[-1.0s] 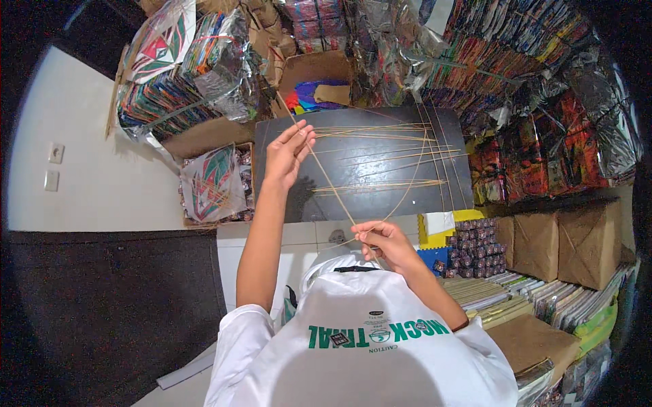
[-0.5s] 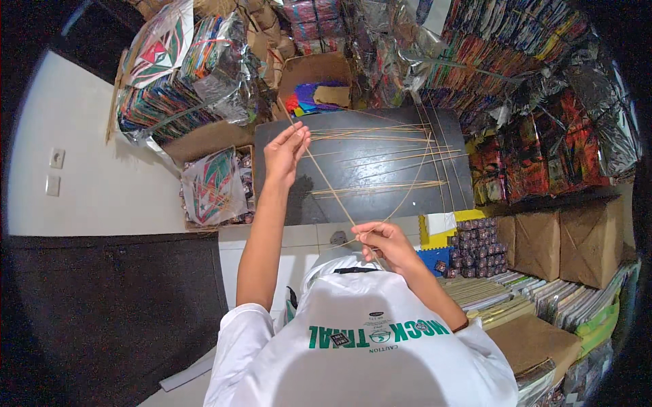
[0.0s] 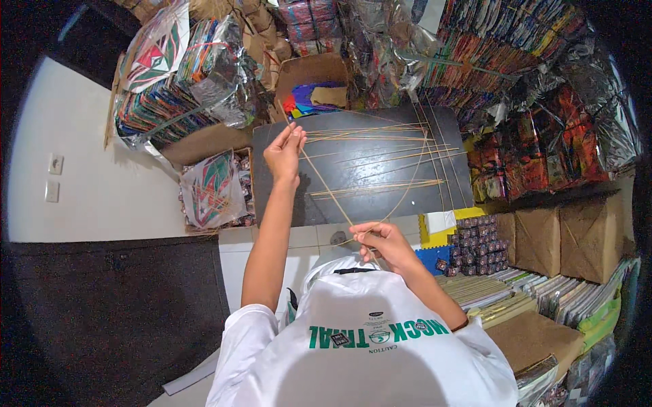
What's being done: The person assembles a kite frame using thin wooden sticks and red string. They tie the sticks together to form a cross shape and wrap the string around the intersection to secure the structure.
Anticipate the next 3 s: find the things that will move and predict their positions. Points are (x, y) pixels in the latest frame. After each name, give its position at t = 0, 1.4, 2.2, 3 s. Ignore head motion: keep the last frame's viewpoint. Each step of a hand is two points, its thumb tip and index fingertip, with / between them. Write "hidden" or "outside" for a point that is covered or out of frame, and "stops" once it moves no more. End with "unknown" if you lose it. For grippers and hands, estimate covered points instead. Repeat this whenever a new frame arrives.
thin bamboo kite frame with bowed cross stick: (331, 195) (340, 193) (343, 194) (347, 194)
left hand: (298, 132)/(295, 125) (319, 147)/(317, 135) (333, 165)/(337, 155) (341, 173)/(341, 162)

